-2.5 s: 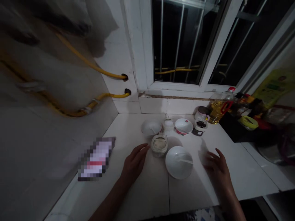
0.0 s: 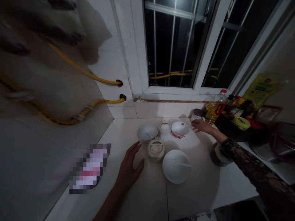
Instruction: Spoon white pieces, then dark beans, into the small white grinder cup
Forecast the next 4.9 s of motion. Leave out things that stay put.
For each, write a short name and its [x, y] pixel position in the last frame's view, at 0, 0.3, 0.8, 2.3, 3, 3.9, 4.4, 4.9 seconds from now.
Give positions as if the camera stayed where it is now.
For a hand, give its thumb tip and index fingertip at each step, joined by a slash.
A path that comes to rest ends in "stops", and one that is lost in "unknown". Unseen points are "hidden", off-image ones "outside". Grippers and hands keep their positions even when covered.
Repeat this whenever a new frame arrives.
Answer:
white bowl with red pattern: [180, 129] [180, 130] [197, 146] [199, 153] stops
small white bowl: [148, 133] [148, 133] [148, 133] [148, 133] [148, 133] [156, 129] [167, 129] [179, 130]
clear jar of white powder: [165, 130] [165, 130] [165, 130] [184, 129] [197, 129] stops
left hand: [142, 157]/[142, 145] [142, 157]/[142, 145] [142, 158]/[144, 146] [144, 158]/[143, 144] [144, 159]/[143, 144] [145, 160]/[145, 145] [146, 160]/[146, 145] [153, 160]/[154, 136]
right hand: [190, 126]/[190, 125] [185, 131]/[184, 128] [202, 141]/[196, 139] [188, 132]/[184, 124] [175, 123]/[175, 118] [162, 129]/[164, 129] unknown

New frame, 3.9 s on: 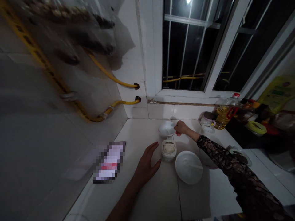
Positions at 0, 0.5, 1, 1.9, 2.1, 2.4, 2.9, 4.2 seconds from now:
cream jar of white pieces: [169, 150] [169, 150] [169, 150] [172, 135] [173, 132] stops
plain white bowl: [189, 168] [189, 168] [189, 168] [189, 168] [189, 168] [189, 168] [189, 168] [157, 136]
small white bowl: [167, 130] [178, 131] [189, 132] stops
left hand: [158, 158]/[159, 144] [159, 158]/[160, 145] [166, 160]/[166, 136] [172, 142]/[170, 121] [173, 139]/[170, 120] [174, 138]/[170, 119] [170, 136]/[166, 124] [150, 137]/[151, 132]

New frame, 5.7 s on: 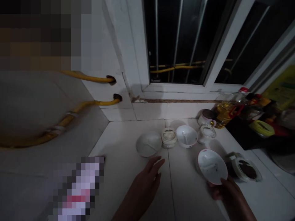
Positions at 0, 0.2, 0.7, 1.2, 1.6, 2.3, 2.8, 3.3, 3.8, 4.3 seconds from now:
flip-lid jar for dark beans: [243, 169] [243, 169] [243, 169] [243, 169] [243, 169] [245, 170] [203, 189] [168, 215] [166, 209] [152, 194]
white bowl with red pattern: hidden [207, 169] [176, 180] [185, 190] [186, 193] [184, 190] [188, 218] stops
left hand: [156, 173]/[165, 162] [160, 176]/[168, 166] [160, 177]/[161, 166] [173, 180]/[176, 171] [157, 166]/[159, 157] [169, 175]/[175, 165] [176, 186]/[179, 160] [152, 201]/[161, 179] [143, 206]/[152, 180] [131, 196]/[138, 175]

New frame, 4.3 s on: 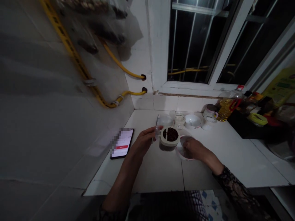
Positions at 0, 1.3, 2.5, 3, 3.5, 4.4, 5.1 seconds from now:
flip-lid jar for dark beans: [169, 138] [193, 146] [191, 130] [193, 129] [185, 127] [189, 140] [191, 143]
small white plastic spoon: hidden [212, 150] [209, 163] [209, 162] [209, 161] stops
left hand: [159, 133]/[161, 128] [187, 134]/[192, 136] [210, 151]/[210, 150] [211, 147]/[213, 148] [204, 141]/[207, 139] [188, 137]/[195, 138] [196, 142]/[195, 144]
right hand: [189, 148]/[184, 149] [212, 152]/[209, 158] [206, 153]/[205, 156] [207, 153]/[206, 156] [208, 153]/[206, 156] [209, 156]/[206, 159] [209, 156]/[206, 159]

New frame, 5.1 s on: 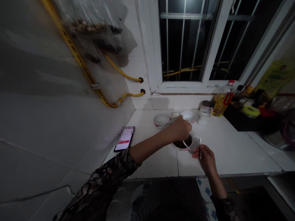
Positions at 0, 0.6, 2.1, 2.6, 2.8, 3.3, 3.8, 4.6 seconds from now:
flip-lid jar for dark beans: [182, 132] [175, 122] [162, 136] [162, 137] [162, 137] [165, 138] [172, 133] [173, 129]
small white plastic spoon: [201, 147] [201, 144] [200, 141] [200, 143] [197, 140] [194, 133] [200, 133] [197, 133]
left hand: [186, 131]/[185, 133] [171, 117]/[175, 114] [160, 125]/[161, 128] [153, 136]/[156, 127] [157, 130]/[160, 125] [163, 125]/[166, 125] [173, 119]/[173, 121] [160, 124]/[156, 116]
right hand: [199, 143]/[198, 147] [200, 144]/[199, 147] [196, 146]/[200, 146] [196, 145]/[198, 145] [193, 141]/[196, 147] [189, 137]/[191, 139] [195, 137]/[196, 140] [192, 136]/[195, 139]

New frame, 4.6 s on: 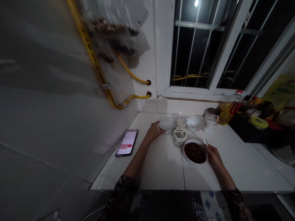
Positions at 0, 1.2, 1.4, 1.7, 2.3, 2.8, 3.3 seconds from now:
left hand: [165, 130]/[161, 122] [175, 143]/[172, 127] [179, 144]/[174, 125] [177, 142]/[173, 123] [176, 143]/[171, 122] [176, 144]/[171, 122] [174, 146]/[171, 123]

